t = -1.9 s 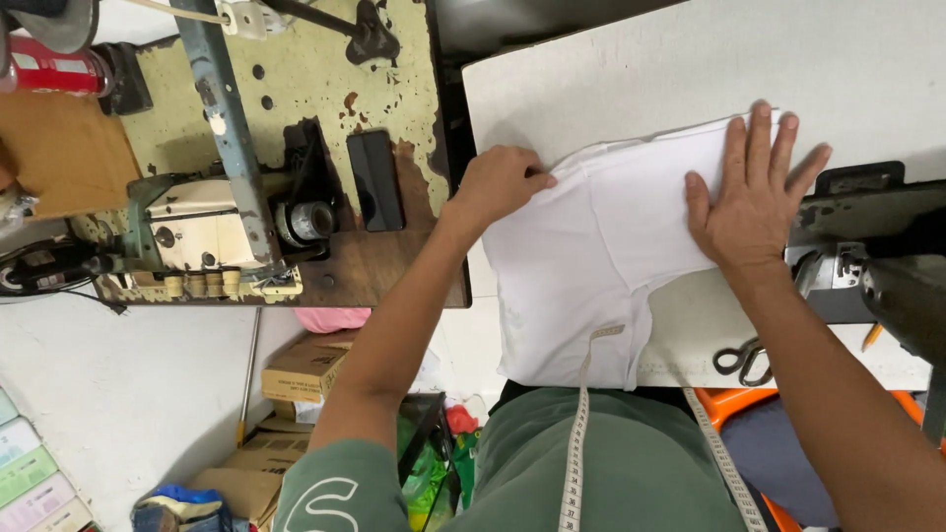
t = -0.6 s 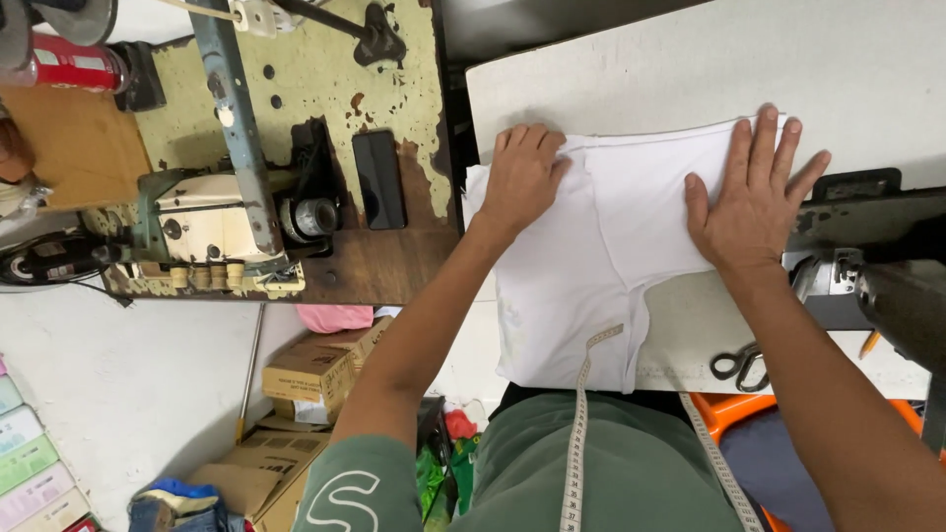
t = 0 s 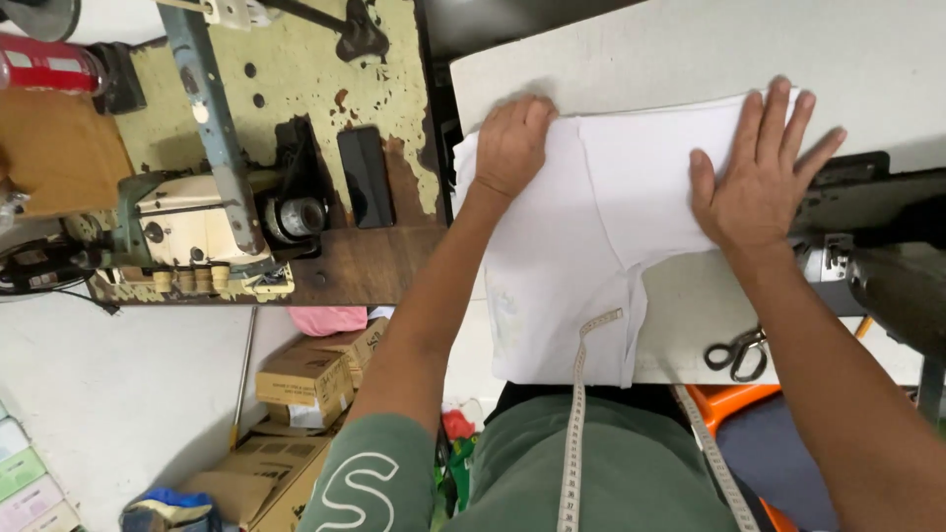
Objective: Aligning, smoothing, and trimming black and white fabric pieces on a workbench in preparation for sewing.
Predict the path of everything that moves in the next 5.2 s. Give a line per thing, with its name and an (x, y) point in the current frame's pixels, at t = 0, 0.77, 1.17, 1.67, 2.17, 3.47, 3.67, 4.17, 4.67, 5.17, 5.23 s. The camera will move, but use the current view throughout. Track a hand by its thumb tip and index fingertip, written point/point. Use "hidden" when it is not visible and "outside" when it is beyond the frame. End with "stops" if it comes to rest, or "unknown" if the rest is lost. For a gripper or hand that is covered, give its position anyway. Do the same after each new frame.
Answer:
white folded T-shirt: (584, 236) (584, 229) (579, 247) (587, 264) (583, 283) (594, 232) (602, 231) (591, 224) (590, 281) (594, 296) (597, 288)
metal tailor's scissors: (751, 340) (751, 340) (751, 340) (775, 327) (773, 319) stops
left hand: (548, 108)/(544, 116) (628, 157)/(633, 100) (641, 137)/(636, 74) (609, 385)/(616, 353) (545, 415)/(566, 401) (651, 140)/(645, 147) (653, 140)/(662, 126) (624, 140)/(630, 87) (530, 375)/(527, 370) (516, 398)/(514, 400) (522, 396)/(520, 397)
right hand: (698, 150)/(763, 91) (653, 336)/(691, 311) (659, 372)/(674, 363) (773, 363)/(802, 352) (665, 415)/(676, 423) (684, 415)/(690, 404) (690, 407)/(698, 398) (660, 361)/(673, 355) (660, 356)/(670, 348) (692, 360)/(699, 371) (689, 364)/(697, 372)

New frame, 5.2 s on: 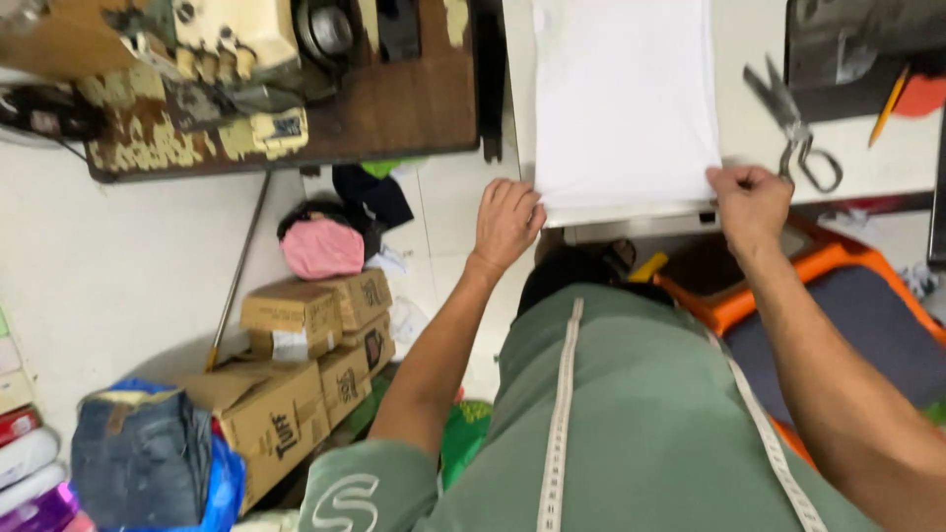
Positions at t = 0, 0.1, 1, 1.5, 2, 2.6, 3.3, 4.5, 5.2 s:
white folded T-shirt: (624, 74) (625, 77) (604, 1) (612, 31) (629, 44) (605, 47) (616, 41) outside outside
left hand: (537, 197)/(535, 197) (541, 208)/(539, 208) outside/(713, 5) outside outside outside (554, 51)/(564, 68) outside outside
right hand: (715, 164)/(722, 178) (711, 176)/(718, 188) (697, 87)/(702, 88) (694, 108)/(695, 112) (722, 138)/(712, 168) (736, 86)/(737, 67) (649, 40)/outside outside outside

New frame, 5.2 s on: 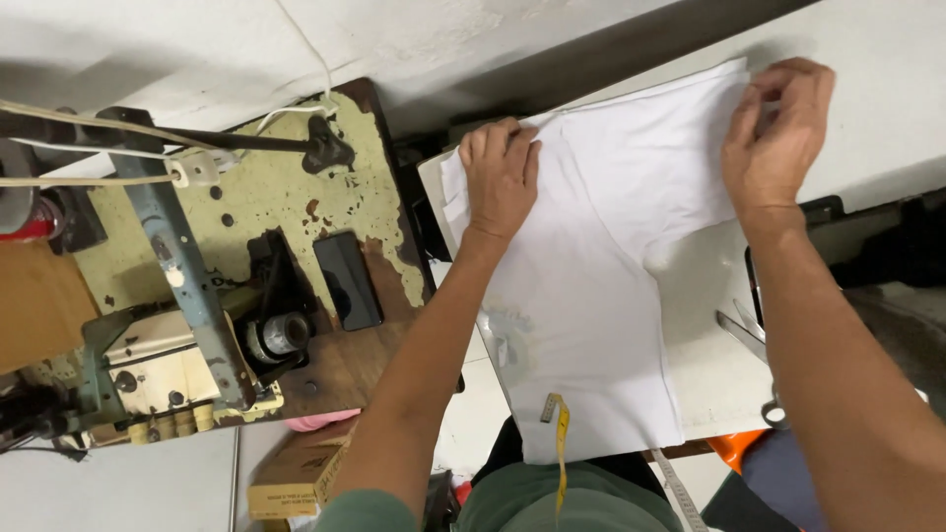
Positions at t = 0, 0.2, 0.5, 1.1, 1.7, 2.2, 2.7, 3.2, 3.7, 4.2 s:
white folded T-shirt: (584, 251) (581, 249) (580, 260) (576, 259) (586, 272) (597, 281) (586, 304) (554, 245) stops
left hand: (535, 141)/(533, 130) (532, 141)/(531, 139) (528, 135)/(530, 122) (519, 151)/(509, 121) (592, 228)/(582, 184) (622, 299)/(607, 262) (566, 471)/(556, 459) (584, 503)/(582, 495) (761, 487)/(777, 472) outside
right hand: (757, 92)/(761, 80) (750, 92)/(746, 90) (785, 85)/(787, 87) (702, 103)/(726, 63) (662, 232)/(705, 180) (739, 487)/(738, 470) (691, 426)/(702, 423) (789, 453)/(784, 440) outside/(916, 334) outside

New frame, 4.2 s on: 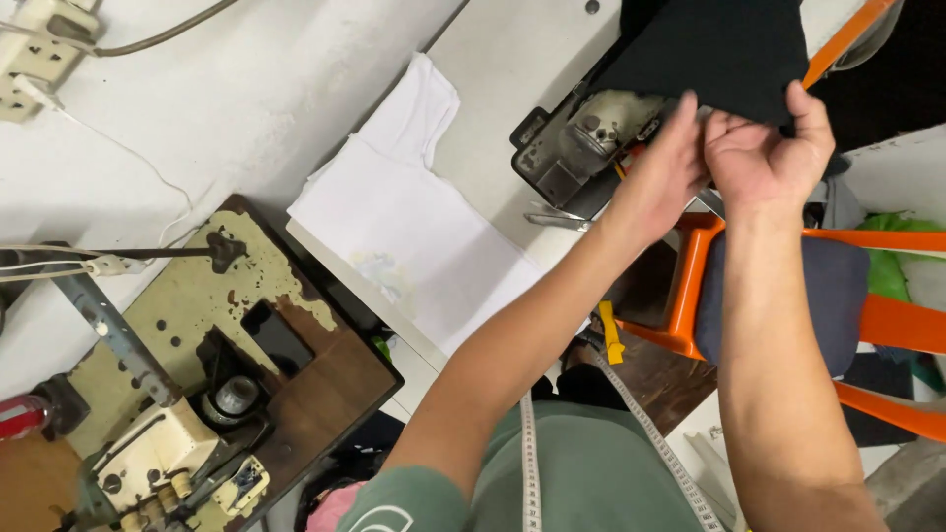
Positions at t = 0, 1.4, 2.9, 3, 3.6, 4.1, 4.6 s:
black folded T-shirt: (717, 52) (493, 220) (500, 232) (459, 251) (460, 262) (436, 267) (441, 240)
left hand: (686, 97)/(738, 106) (234, 155)/(246, 152) (284, 130)/(284, 112) (305, 182)/(309, 178) (320, 223)/(329, 217) (306, 227)/(281, 216) (416, 198)/(392, 165)

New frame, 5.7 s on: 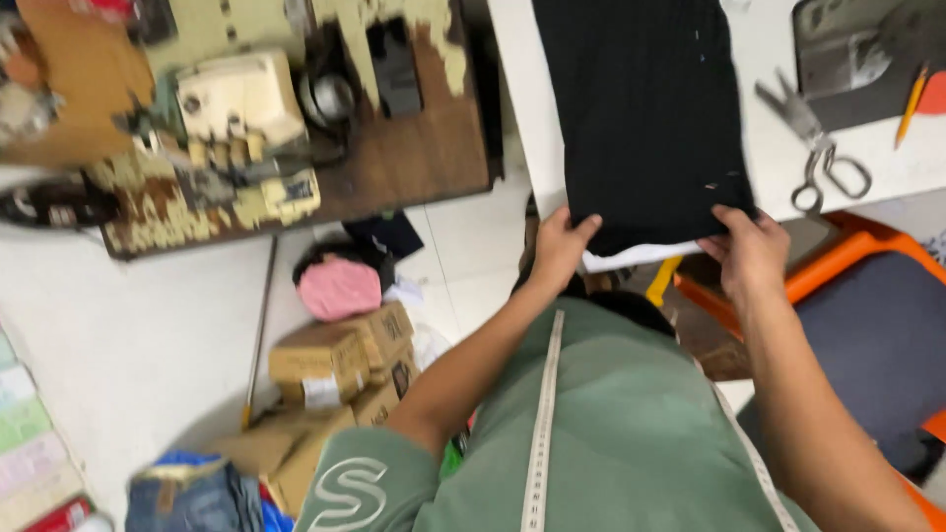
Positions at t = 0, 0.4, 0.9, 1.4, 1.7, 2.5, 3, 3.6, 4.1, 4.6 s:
black folded T-shirt: (643, 103) (638, 108) (618, 68) (633, 52) (638, 30) (629, 48) (617, 18) stops
left hand: (599, 222)/(590, 217) (596, 237)/(588, 245) (597, 273)/(580, 276) outside outside outside outside outside outside outside
right hand: (723, 210)/(734, 218) (720, 218)/(721, 229) (687, 248)/(695, 227) outside outside outside outside outside outside unknown

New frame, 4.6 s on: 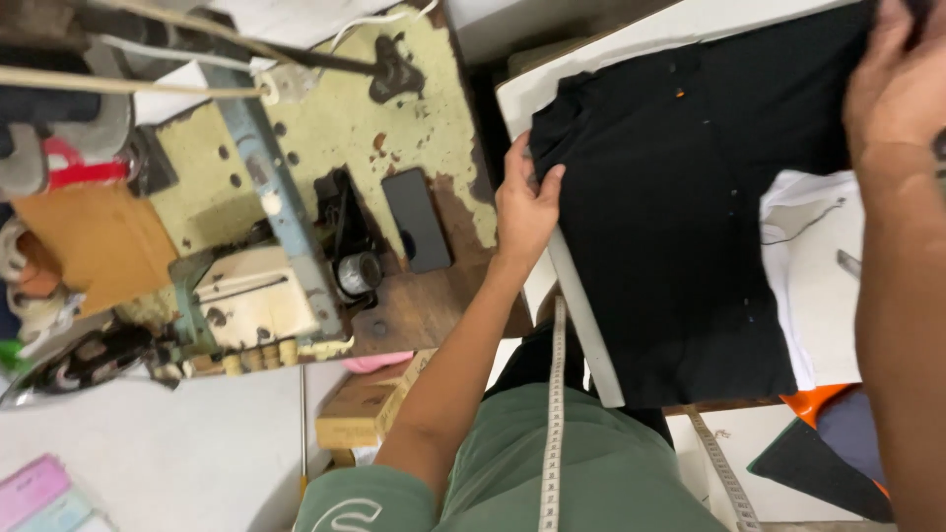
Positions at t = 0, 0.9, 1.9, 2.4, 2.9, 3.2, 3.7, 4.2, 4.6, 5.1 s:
black folded T-shirt: (673, 214) (676, 190) (691, 280) (691, 326) (701, 304) (699, 309) (698, 229) (691, 213) (698, 240) (718, 227)
left hand: (555, 168)/(525, 135) (680, 108)/(681, 34) (698, 382)/(723, 349) (662, 442)/(665, 416) (654, 430)/(668, 429) (672, 452)/(688, 447) (679, 401)/(679, 392) (730, 418)/(731, 393) (733, 389)/(731, 386) (732, 322)/(772, 284)

